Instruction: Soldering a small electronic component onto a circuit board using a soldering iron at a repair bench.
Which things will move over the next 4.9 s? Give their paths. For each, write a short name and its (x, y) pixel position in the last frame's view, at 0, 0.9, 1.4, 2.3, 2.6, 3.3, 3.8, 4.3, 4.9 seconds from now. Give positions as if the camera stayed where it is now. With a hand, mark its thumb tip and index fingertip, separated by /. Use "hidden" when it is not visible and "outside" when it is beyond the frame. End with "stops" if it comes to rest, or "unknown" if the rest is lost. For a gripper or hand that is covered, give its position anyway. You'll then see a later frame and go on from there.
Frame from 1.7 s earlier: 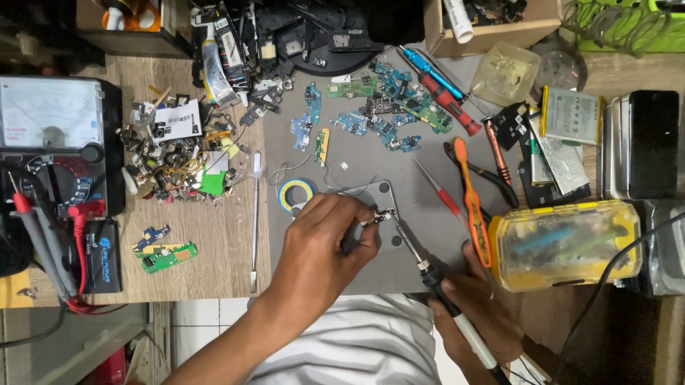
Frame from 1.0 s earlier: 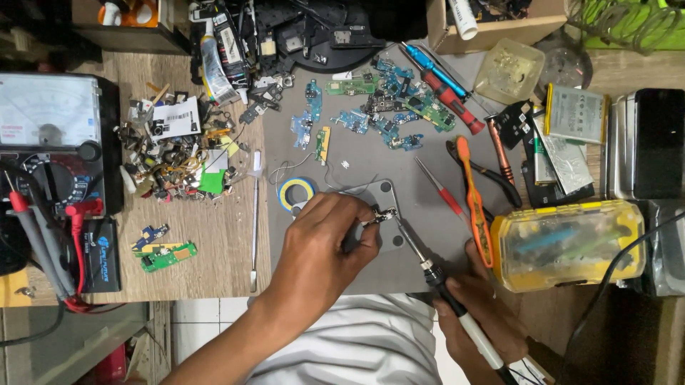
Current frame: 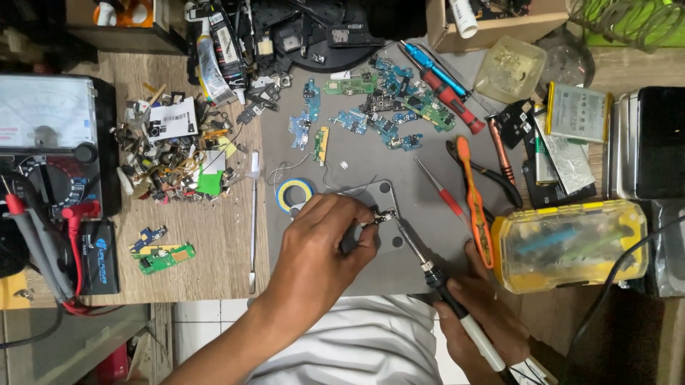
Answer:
right hand: (439, 304)/(453, 283) (446, 297)/(451, 275) (450, 296)/(454, 275) (451, 297)/(453, 278) (454, 297)/(456, 275) (446, 303)/(455, 276) (451, 300)/(456, 278) stops

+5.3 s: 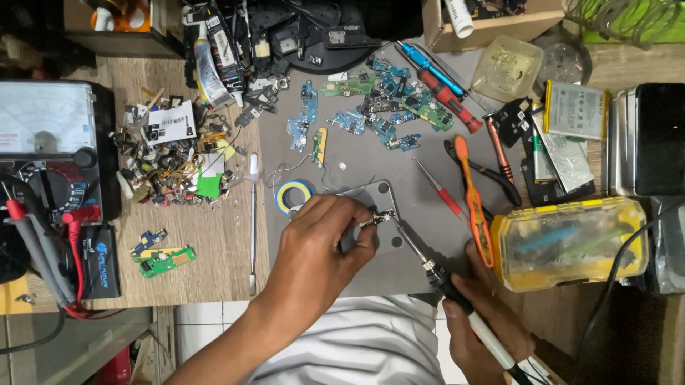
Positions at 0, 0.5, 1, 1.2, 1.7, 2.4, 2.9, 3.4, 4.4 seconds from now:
soldering iron with black and white handle: (457, 297) (457, 297) (448, 302) (441, 304) (438, 308) (447, 302) stops
right hand: (449, 300)/(455, 276) (450, 298)/(455, 277) (433, 309)/(451, 280) (427, 299)/(438, 290) (423, 299)/(428, 294) (434, 309)/(450, 282) stops

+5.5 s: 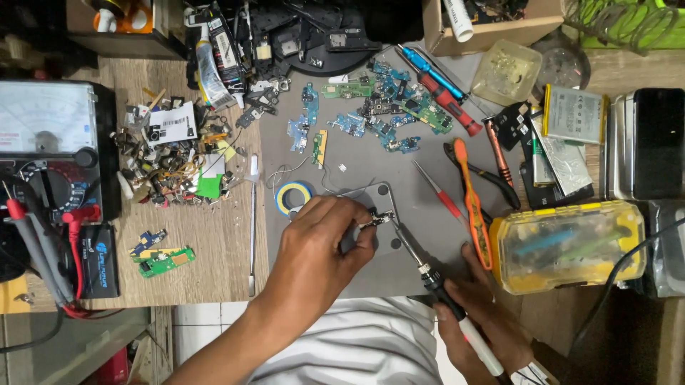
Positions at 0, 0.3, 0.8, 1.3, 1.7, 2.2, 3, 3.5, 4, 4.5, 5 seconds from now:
soldering iron with black and white handle: (449, 304) (449, 305) (452, 305) (459, 302) (455, 300) (455, 300) (457, 300) (450, 304) (451, 305) (445, 308) (480, 308)
right hand: (437, 309)/(450, 280) (433, 314)/(446, 284) (440, 306)/(449, 285) (446, 301)/(456, 284) (442, 301)/(453, 281) (441, 299)/(450, 278) (446, 299)/(453, 278) (433, 313)/(450, 279) (435, 311)/(449, 284) (432, 311)/(446, 291) (469, 311)/(475, 288)

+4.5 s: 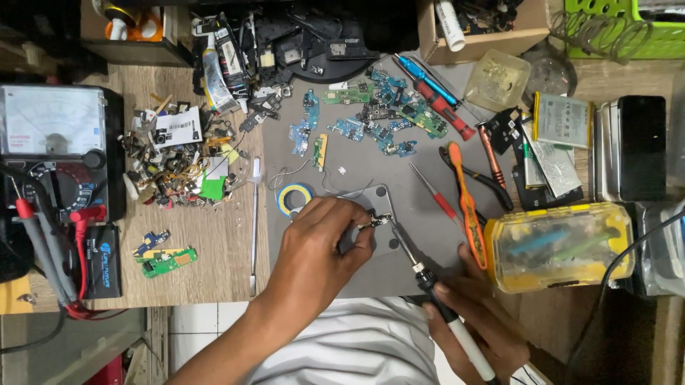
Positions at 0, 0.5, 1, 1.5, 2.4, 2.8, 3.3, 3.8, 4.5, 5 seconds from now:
soldering iron with black and white handle: (441, 305) (474, 304) (479, 303) (481, 296) (475, 295) (476, 296) (507, 293) (510, 285) (511, 301) (479, 293)
small dark circuit board: (375, 221) (375, 222) (377, 223) (376, 224) (372, 225) (372, 226) (378, 226) (384, 275) (392, 240) (375, 228)
left hand: (363, 231)/(362, 227) (362, 230)/(365, 228) (360, 230)/(365, 235) (361, 229)/(365, 237) (361, 228)/(363, 234) (361, 229)/(364, 235) (373, 230)/(377, 227) (367, 301)/(378, 290) (377, 254)/(383, 244) (359, 224)/(375, 227)
right hand: (428, 308)/(442, 287) (464, 307)/(470, 284) (463, 307)/(478, 280) (468, 303)/(478, 279) (465, 298)/(472, 275) (462, 299)/(470, 275) (513, 302)/(520, 281) (505, 293)/(519, 265) (507, 307)/(516, 281) (475, 295)/(479, 273)

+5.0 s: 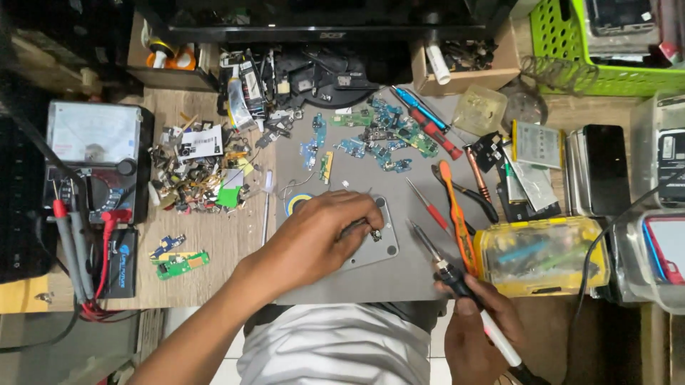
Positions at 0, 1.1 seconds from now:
left hand: (360, 228)/(374, 230) (361, 232)/(371, 215)

